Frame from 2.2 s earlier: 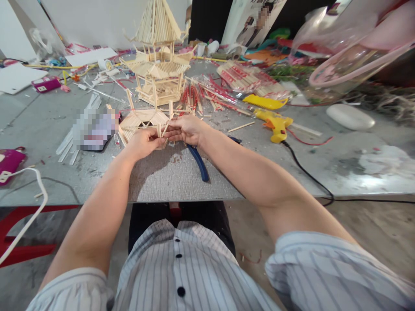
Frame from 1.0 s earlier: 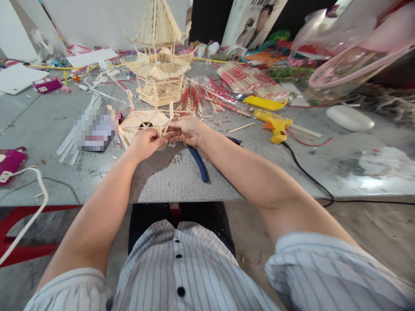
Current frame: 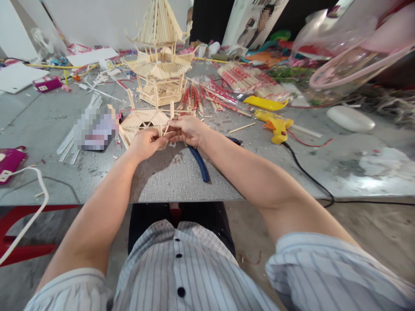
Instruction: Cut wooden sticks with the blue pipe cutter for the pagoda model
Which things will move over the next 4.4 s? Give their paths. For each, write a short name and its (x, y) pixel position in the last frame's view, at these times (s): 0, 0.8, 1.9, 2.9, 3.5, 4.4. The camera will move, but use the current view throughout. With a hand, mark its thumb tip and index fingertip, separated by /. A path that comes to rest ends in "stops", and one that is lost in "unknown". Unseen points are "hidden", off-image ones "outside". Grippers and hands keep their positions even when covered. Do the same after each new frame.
hexagonal wooden stick base with posts: (146, 125) (146, 125) (146, 126) (146, 125) (146, 127) (155, 124)
short wooden stick: (167, 129) (171, 127) (167, 129) (166, 131) (175, 127) (183, 110)
left hand: (169, 137)/(157, 145) (167, 141)/(164, 143) (165, 144)/(160, 139) (168, 143)/(164, 138) (163, 143)/(168, 139) (138, 122)/(139, 115)
right hand: (167, 124)/(167, 125) (171, 121)/(171, 121) (167, 123)/(167, 126) (168, 123)/(168, 125) (177, 116)/(178, 117) (179, 114)/(180, 116)

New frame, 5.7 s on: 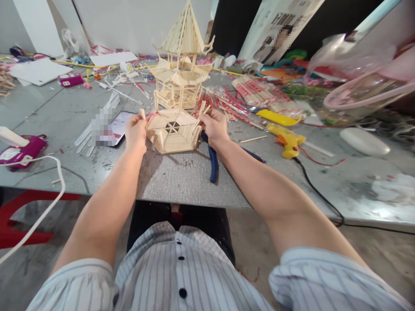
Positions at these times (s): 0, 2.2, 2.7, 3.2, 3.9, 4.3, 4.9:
hexagonal wooden stick base with posts: (172, 127) (168, 130) (168, 130) (168, 130) (161, 128) (159, 127) (174, 123)
short wooden stick: (206, 111) hidden hidden hidden (198, 124) (190, 142) (215, 104)
right hand: (199, 116)/(201, 119) (190, 120)/(194, 123) (191, 120)/(193, 123) (189, 120)/(193, 124) (195, 120)/(195, 122) (184, 136)/(184, 137) (210, 106)/(213, 108)

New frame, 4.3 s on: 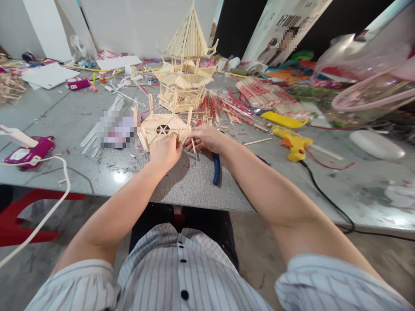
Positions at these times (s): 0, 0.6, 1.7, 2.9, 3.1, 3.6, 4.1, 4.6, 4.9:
hexagonal wooden stick base with posts: (163, 130) (178, 126) (174, 125) stops
short wooden stick: (193, 144) (219, 106) hidden hidden hidden hidden hidden hidden hidden
left hand: (177, 143)/(175, 144) (180, 144)/(178, 145) (170, 143)/(169, 144) (170, 143)/(172, 142) (170, 140)/(168, 142) (170, 140)/(168, 141) (165, 122)/(162, 125) (193, 147)/(205, 135) (187, 147)/(199, 132)
right hand: (188, 138)/(187, 139) (214, 108)/(217, 110) (187, 129)/(186, 130) (185, 130)/(184, 133) (184, 130)/(184, 132) (183, 131)/(182, 133) (183, 130)/(182, 133) (188, 136)/(190, 134) (182, 134)/(180, 130)

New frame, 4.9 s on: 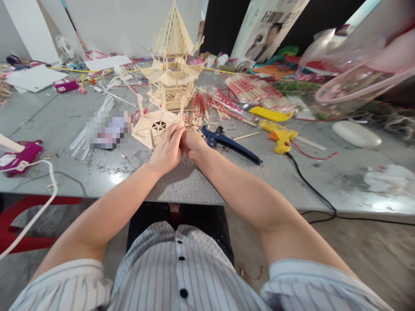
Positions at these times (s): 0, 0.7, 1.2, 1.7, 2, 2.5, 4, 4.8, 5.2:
blue pipe cutter: (220, 138) (220, 138) (220, 138) (220, 138) (220, 138) (220, 138) hidden (218, 112) (223, 114)
short wooden stick: hidden hidden hidden hidden hidden hidden (179, 139) (185, 147) (184, 150)
left hand: (177, 145)/(187, 129) (172, 139)/(179, 123) (174, 139)/(180, 125) (177, 138)/(183, 127) (173, 138)/(178, 125) (170, 137)/(176, 128) (178, 142)/(179, 143) (192, 151)/(188, 149) (193, 152)/(192, 150)

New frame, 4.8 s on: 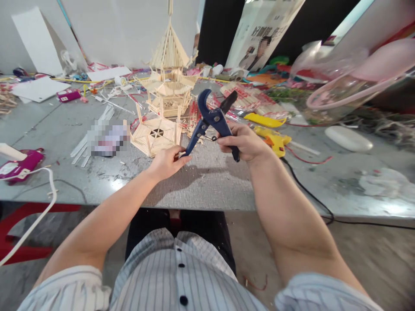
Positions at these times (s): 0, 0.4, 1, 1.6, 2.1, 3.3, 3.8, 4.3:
blue pipe cutter: (213, 121) (217, 123) (210, 123) (210, 123) (208, 123) (212, 129) (202, 120) (203, 130)
short wooden stick: (182, 154) (181, 157) (183, 157) (184, 156) (180, 154) (192, 168) (174, 148) (178, 155)
left hand: (190, 157)/(186, 156) (190, 158)/(190, 156) (192, 159)/(187, 161) (195, 162)/(190, 154) (184, 155)/(183, 151) (200, 172)/(188, 174) (185, 150)/(184, 161) (193, 162)/(182, 166)
right hand: (216, 143)/(221, 138) (213, 155)/(197, 145) (207, 155)/(186, 147) (200, 143)/(192, 140) (216, 129)/(189, 134) (203, 139)/(200, 136) (208, 132)/(210, 134) (205, 135)/(210, 143)

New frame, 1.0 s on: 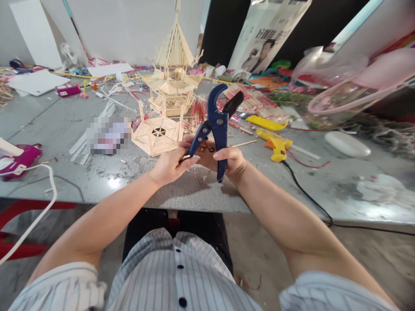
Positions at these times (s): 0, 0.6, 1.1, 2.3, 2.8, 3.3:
blue pipe cutter: (216, 124) (216, 123) (214, 124) (218, 130) (209, 120) (209, 130)
short wooden stick: (185, 157) (187, 156) (182, 154) (195, 168) (178, 147) (181, 155)
left hand: (196, 159)/(189, 161) (198, 162)/(192, 154) (187, 155)/(185, 151) (203, 173)/(190, 174) (190, 150)/(187, 161) (197, 163)/(185, 167)
right hand: (211, 156)/(190, 147) (205, 143)/(196, 140) (223, 129)/(193, 134) (208, 140)/(204, 136) (213, 132)/(214, 134) (210, 135)/(213, 143)

